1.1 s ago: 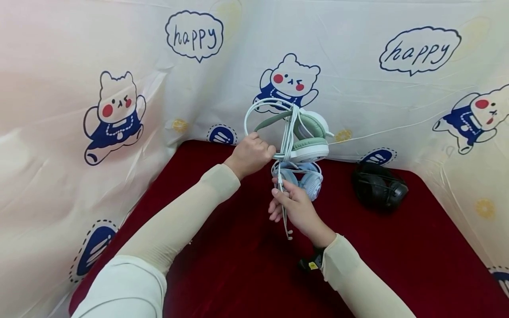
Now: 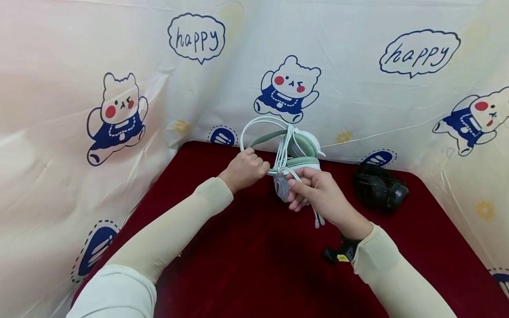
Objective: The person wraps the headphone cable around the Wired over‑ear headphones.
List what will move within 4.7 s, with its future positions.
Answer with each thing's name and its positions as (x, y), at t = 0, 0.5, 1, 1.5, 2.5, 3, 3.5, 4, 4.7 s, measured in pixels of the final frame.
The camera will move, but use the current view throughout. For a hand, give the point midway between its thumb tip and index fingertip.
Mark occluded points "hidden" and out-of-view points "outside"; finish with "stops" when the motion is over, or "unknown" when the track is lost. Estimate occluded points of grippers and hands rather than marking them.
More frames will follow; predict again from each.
white and green wired headphones: (284, 148) (282, 163) (280, 173) (282, 184) (289, 208) (293, 213) (296, 213) (291, 212) (282, 208)
left hand: (256, 164) (254, 178) (249, 187) (251, 197) (250, 215) (251, 220) (253, 222) (250, 220) (245, 213)
right hand: (280, 181) (284, 173) (289, 173) (292, 172) (305, 174) (312, 172) (306, 172) (301, 170) (286, 183)

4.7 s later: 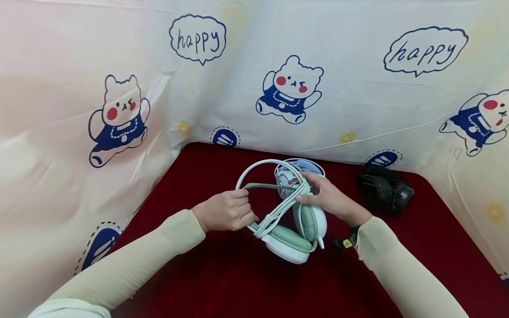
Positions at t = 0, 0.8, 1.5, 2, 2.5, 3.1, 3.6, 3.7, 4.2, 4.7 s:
white and green wired headphones: (284, 210) (279, 206) (281, 197) (280, 189) (278, 185) (256, 181) (243, 174) (240, 173) (231, 168) (226, 164)
left hand: (246, 215) (244, 192) (233, 177) (240, 189) (243, 184) (222, 172) (210, 162) (208, 160) (200, 157) (197, 153)
right hand: (288, 184) (286, 190) (293, 184) (293, 179) (290, 177) (274, 175) (260, 172) (258, 170) (245, 164) (239, 162)

